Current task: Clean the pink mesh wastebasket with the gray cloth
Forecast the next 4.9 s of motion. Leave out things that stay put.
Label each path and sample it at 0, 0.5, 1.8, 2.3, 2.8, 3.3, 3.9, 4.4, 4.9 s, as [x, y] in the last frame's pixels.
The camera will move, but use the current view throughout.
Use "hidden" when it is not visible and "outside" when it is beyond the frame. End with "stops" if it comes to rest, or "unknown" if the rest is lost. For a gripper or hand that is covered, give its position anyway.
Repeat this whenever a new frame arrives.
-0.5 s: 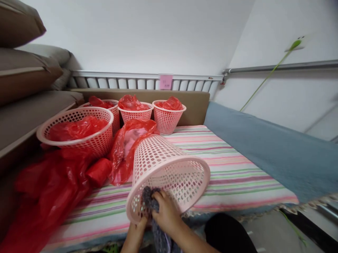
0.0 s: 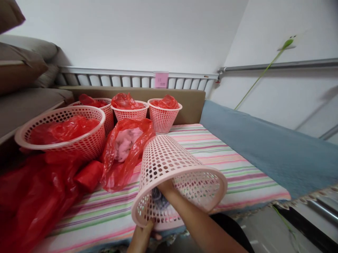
pink mesh wastebasket: [174, 181] [167, 180] hidden [158, 180] [157, 179] [159, 180] [160, 180] [161, 177] [158, 176]
gray cloth: [160, 198] [158, 194] hidden [154, 225] [171, 226] [158, 202] [152, 196] [146, 211] [144, 184]

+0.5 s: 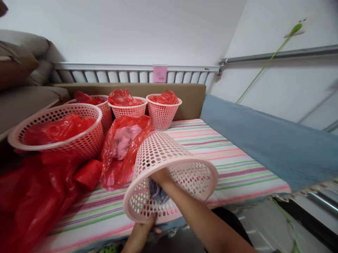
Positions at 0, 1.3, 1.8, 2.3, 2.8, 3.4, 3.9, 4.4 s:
pink mesh wastebasket: [167, 177] hidden [158, 177] [157, 176] [158, 177] [160, 178] [161, 174] [158, 173]
gray cloth: [158, 191] hidden [155, 221] [171, 223] [158, 199] [152, 193] [146, 208] [144, 181]

